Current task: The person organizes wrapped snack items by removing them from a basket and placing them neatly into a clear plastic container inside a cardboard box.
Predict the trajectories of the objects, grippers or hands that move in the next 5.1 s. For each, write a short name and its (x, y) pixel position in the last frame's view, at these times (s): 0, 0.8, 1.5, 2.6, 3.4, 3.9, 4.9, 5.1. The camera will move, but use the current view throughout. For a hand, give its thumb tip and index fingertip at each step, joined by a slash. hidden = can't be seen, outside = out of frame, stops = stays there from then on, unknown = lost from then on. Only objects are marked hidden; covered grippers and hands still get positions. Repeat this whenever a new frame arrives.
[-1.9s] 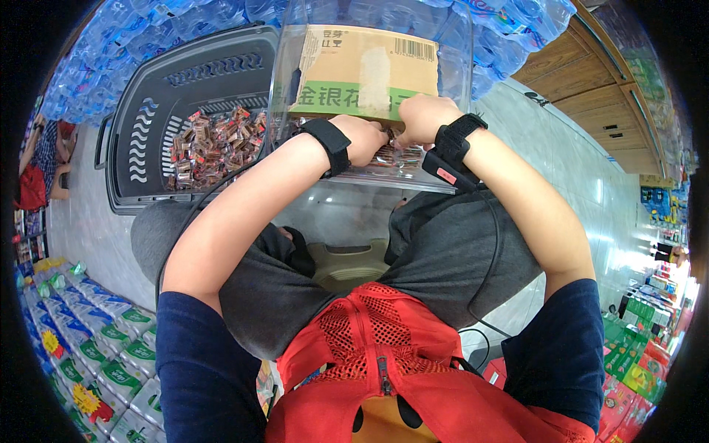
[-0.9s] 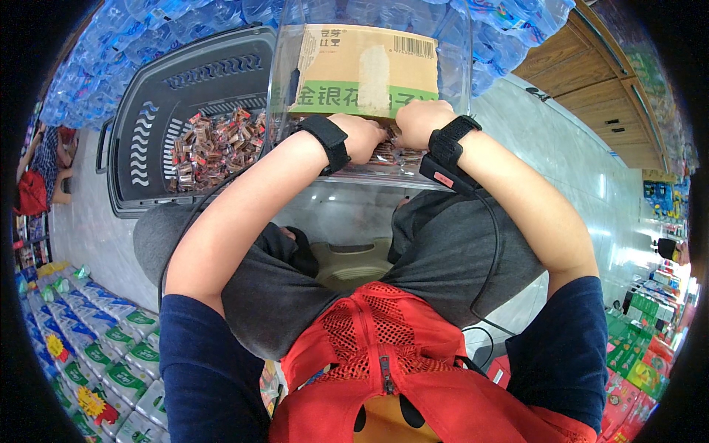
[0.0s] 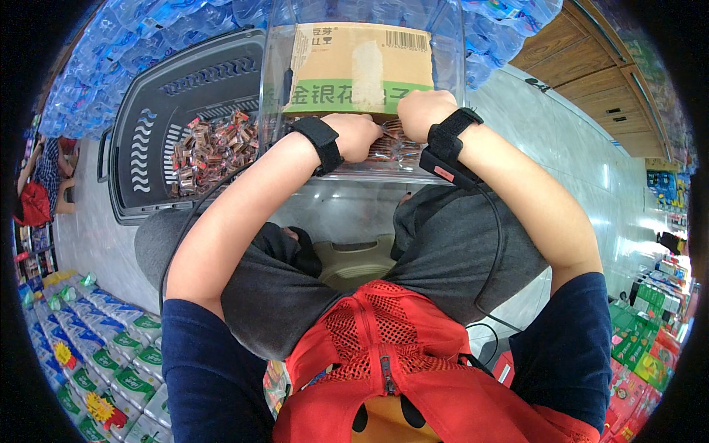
left hand: (352, 147)/(375, 138) (349, 144)/(366, 132) (349, 149)/(360, 134) (339, 148)/(354, 138) (339, 209)/(360, 174) (344, 219)/(363, 180) stops
right hand: (414, 127)/(414, 123) (416, 123)/(419, 119) (410, 121)/(420, 128) (391, 125)/(407, 137) (394, 117)/(403, 99) (387, 117)/(376, 88) (391, 122)/(394, 123) (403, 126)/(397, 129)

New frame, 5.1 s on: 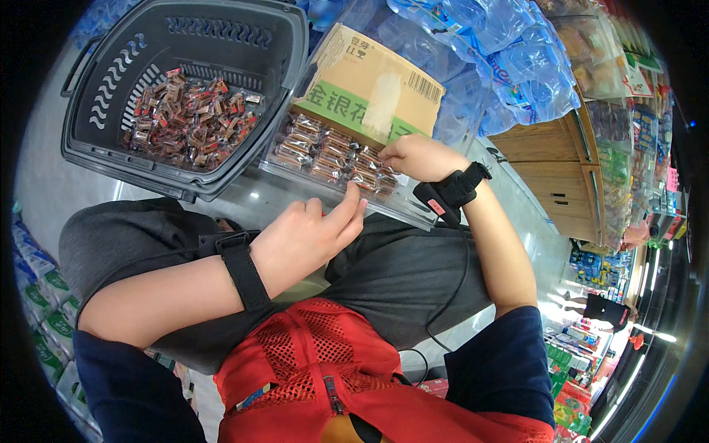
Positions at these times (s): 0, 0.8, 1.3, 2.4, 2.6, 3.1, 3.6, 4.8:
right hand: (392, 163)/(382, 163) (377, 172)/(372, 169) (380, 170)/(372, 169) (377, 192)/(385, 180) (376, 189)/(383, 176) (381, 179)/(382, 175) (370, 185)/(374, 180) (374, 183)/(385, 191)

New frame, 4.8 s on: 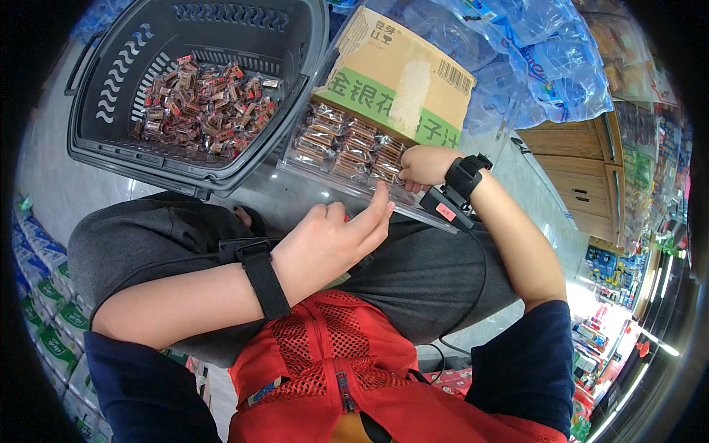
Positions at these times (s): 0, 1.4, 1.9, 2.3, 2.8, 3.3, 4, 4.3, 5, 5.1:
left hand: (350, 236)/(380, 207) (342, 226)/(381, 201) (204, 50)/(217, 37) (202, 88)/(201, 80) (210, 133)/(211, 125) (201, 119)/(202, 111) (203, 115)/(204, 106) (199, 117)/(200, 108) (196, 118)/(197, 108) (193, 116)/(194, 105)
right hand: (399, 175)/(410, 183) (390, 154)/(408, 159) (461, 102)/(455, 100) (450, 117)/(445, 115) (446, 141)/(440, 135) (463, 136)/(463, 135) (468, 121)/(472, 134) (468, 120)/(469, 133) (458, 121)/(452, 123) (454, 118)/(446, 118)

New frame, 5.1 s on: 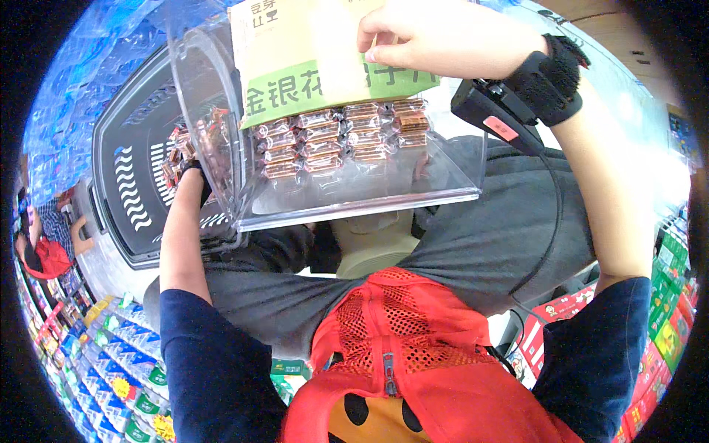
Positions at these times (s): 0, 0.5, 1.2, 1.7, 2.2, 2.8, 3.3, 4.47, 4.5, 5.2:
handful of wrapped brown snacks: hidden (114, 175) (263, 247) (267, 233) (257, 225) (261, 223) (263, 224) stops
wrapped brown snack with red ends: hidden (103, 123) (285, 209) (298, 184) (388, 97) hidden hidden hidden hidden hidden
left hand: (217, 162)/(212, 154) (100, 153)/(100, 126) (282, 229)/(280, 174) (282, 226)/(286, 153) (265, 209)/(267, 145) (267, 205)/(267, 147) (274, 205)/(275, 147) (275, 207)/(269, 144) stops
right hand: (385, 51)/(388, 51) (374, 45)/(372, 32) (294, 218)/(267, 180) (316, 168)/(289, 136) (401, 92)/(390, 61) (430, 131)/(431, 114) (429, 134)/(423, 115) (421, 123)/(420, 121) (422, 123)/(418, 121) (400, 111)/(409, 110)

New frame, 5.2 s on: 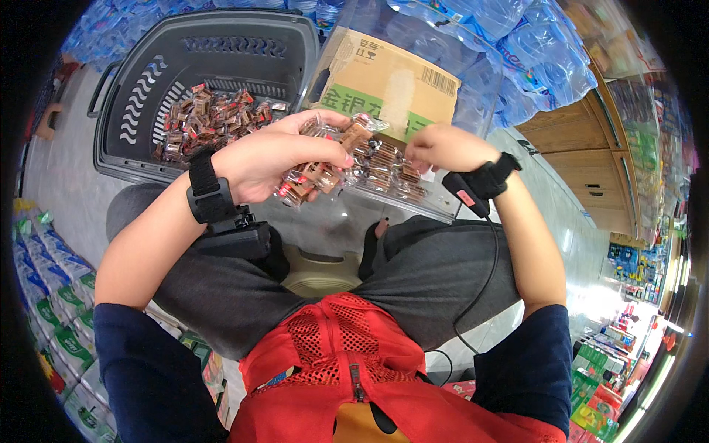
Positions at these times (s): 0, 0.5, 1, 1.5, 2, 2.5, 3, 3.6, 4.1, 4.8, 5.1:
handful of wrapped brown snacks: (312, 176) (319, 187) (321, 184) (317, 174) (317, 176) (310, 178) (306, 181) (311, 168) (317, 144) (385, 99) (379, 99)
wrapped brown snack with red ends: (356, 134) (371, 148) (373, 135) (408, 144) hidden hidden hidden hidden hidden hidden hidden
left hand: (347, 158)/(350, 128) (353, 175)/(367, 146) (356, 171)/(365, 151) (355, 157)/(360, 147) (351, 159)/(356, 149) (343, 160)/(347, 146) (344, 162)/(347, 147) (340, 139)/(348, 138) (325, 104)/(345, 125) (398, 73)/(395, 85) (390, 75)/(391, 87)
right hand: (414, 160)/(416, 164) (377, 158)/(370, 126) (386, 127)/(375, 117) (398, 153)/(406, 133) (414, 171)/(419, 161) (410, 166)/(407, 164) (411, 167)/(409, 165) (416, 169)/(416, 168) (405, 174)/(405, 174) (394, 175)/(394, 173) (403, 177)/(404, 174)

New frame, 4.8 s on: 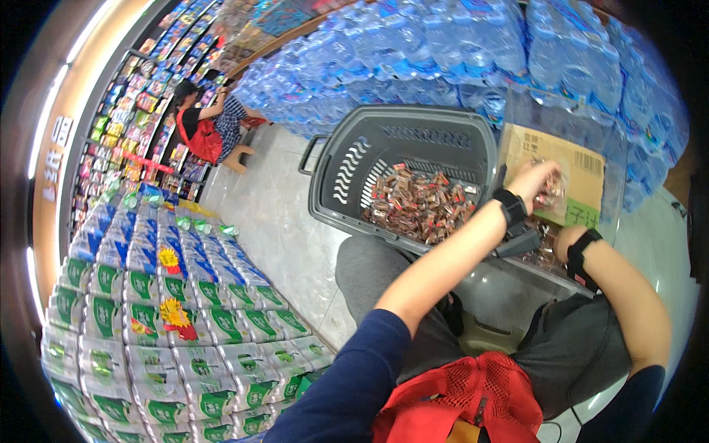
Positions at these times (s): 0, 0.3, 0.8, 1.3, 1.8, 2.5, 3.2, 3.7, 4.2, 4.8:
handful of wrapped brown snacks: (547, 190) (545, 189) (549, 191) (546, 191) (544, 191) (552, 206) (546, 193) (563, 190) stops
left hand: (555, 165)/(555, 175) (552, 165)/(554, 176) (545, 168)/(549, 173) (543, 168)/(545, 173) (542, 166)/(547, 173) (552, 176)/(558, 189) (549, 170)/(545, 169) (532, 141)/(544, 144) (532, 171)/(545, 172) (531, 228)/(537, 217)
right hand: (561, 256)/(563, 254) (568, 258)/(569, 255) (556, 254)/(556, 253) (563, 249)/(563, 245) (563, 247)/(563, 245) (562, 249)/(562, 248) (564, 258)/(566, 256) (564, 255)/(565, 254) (570, 248)/(570, 248) (569, 242)/(571, 241)

